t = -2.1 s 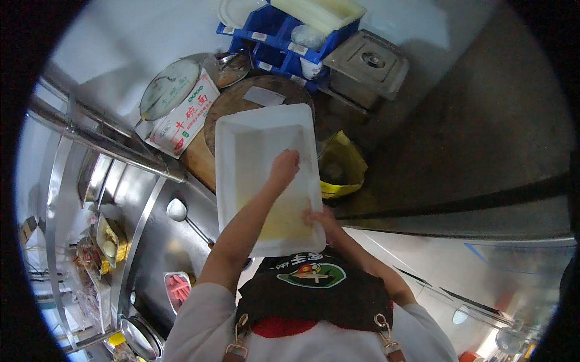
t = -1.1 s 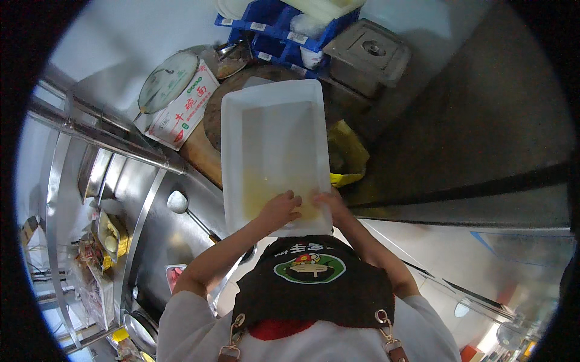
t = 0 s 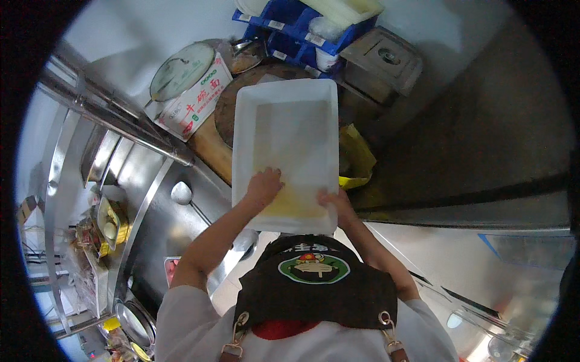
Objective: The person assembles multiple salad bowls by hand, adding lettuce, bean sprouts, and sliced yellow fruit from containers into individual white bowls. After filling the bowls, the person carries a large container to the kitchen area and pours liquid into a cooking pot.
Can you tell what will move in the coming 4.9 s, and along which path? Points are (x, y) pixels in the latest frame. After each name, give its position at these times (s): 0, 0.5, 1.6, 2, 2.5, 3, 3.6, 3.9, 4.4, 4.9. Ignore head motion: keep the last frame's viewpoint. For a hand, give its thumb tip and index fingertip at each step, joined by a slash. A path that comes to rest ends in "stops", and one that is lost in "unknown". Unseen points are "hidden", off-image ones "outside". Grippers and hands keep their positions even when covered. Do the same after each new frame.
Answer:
white rectangular plastic tub: (286, 156) (284, 160) (290, 163) (283, 158) (270, 166) (236, 199) (267, 341) outside outside outside
left hand: (281, 185)/(277, 176) (313, 215)/(307, 206) (336, 152)/(339, 146) (298, 213)/(289, 205) (301, 219)/(300, 217) (236, 246)/(233, 240) (301, 353)/(292, 357) outside outside outside
right hand: (322, 196)/(321, 186) (322, 199)/(319, 190) (320, 204)/(320, 198) (317, 201)/(317, 191) (310, 209)/(305, 203) (293, 221)/(285, 209) (306, 325)/(298, 320) outside/(312, 360) outside outside

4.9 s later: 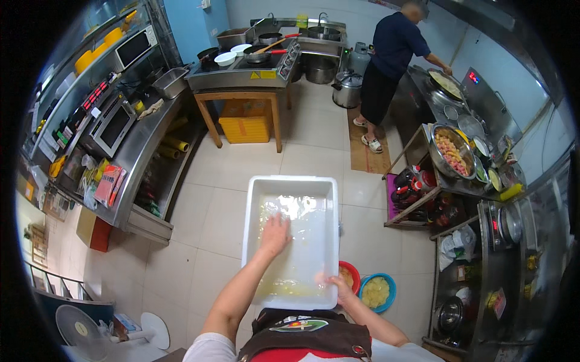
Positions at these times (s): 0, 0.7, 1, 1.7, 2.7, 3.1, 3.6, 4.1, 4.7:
white rectangular plastic tub: (292, 242) (287, 154) (311, 125) (393, 107) (458, 116) (453, 117) (470, 122) (474, 125) (476, 128)
small wire mesh strainer: hidden hidden (450, 115) (450, 115) (450, 115) (450, 115) (450, 115) (450, 126) (455, 129)
left hand: (289, 238)/(287, 220) (298, 135)/(298, 121) (333, 125)/(336, 113) (361, 74)/(365, 73) (455, 118)/(459, 119) (457, 121)/(461, 123) (436, 124)/(435, 125) (444, 144)/(442, 145) (449, 147)/(449, 148)
right hand: (327, 279)/(322, 272) (306, 193)/(306, 187) (321, 157)/(323, 154) (384, 125)/(386, 126) (447, 118)/(447, 123) (442, 115)/(443, 124) (459, 118)/(461, 127) (465, 123)/(465, 127) (466, 125)/(468, 132)

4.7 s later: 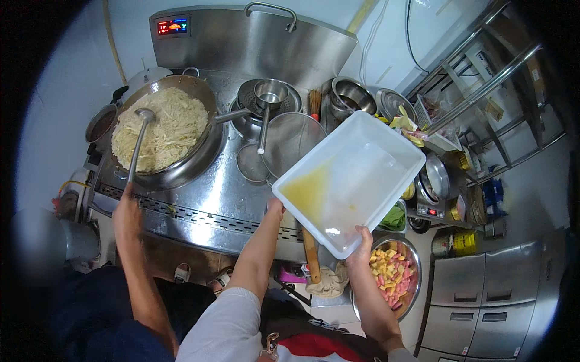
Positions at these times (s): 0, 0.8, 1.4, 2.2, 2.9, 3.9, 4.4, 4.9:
white rectangular plastic tub: (351, 183) (336, 169) (305, 143) (343, 150) (328, 168) (340, 194) (304, 200) (299, 199)
small wire mesh strainer: (256, 162) (267, 195) (270, 187) (252, 196) hidden (244, 201) stops
left hand: (281, 192)/(284, 193) (257, 240)/(255, 238) (262, 236)/(260, 232) (250, 243)/(250, 239) (309, 218)/(315, 209) (341, 223)/(351, 212) (328, 215)/(328, 215) (327, 261)/(332, 252)
right hand: (358, 229)/(360, 222) (336, 214)/(352, 206) (322, 215)/(354, 191) (344, 215)/(358, 197) (343, 235)/(345, 217) (362, 257)/(363, 239) (335, 259)/(335, 242) (334, 258)/(340, 239)

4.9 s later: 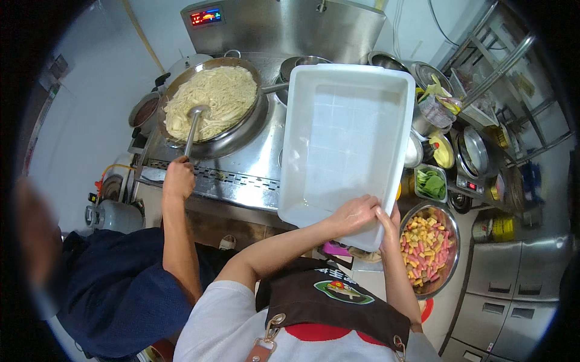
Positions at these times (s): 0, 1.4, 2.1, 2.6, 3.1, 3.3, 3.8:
white rectangular plastic tub: (345, 154) (408, 149) (441, 317) outside outside outside outside
left hand: (372, 216)/(376, 208) (339, 117)/(334, 93) (425, 265)/(428, 260) (371, 311)/(367, 309) outside outside outside
right hand: (378, 210)/(384, 194) (404, 239)/(462, 212) (409, 352)/(407, 340) outside outside outside outside

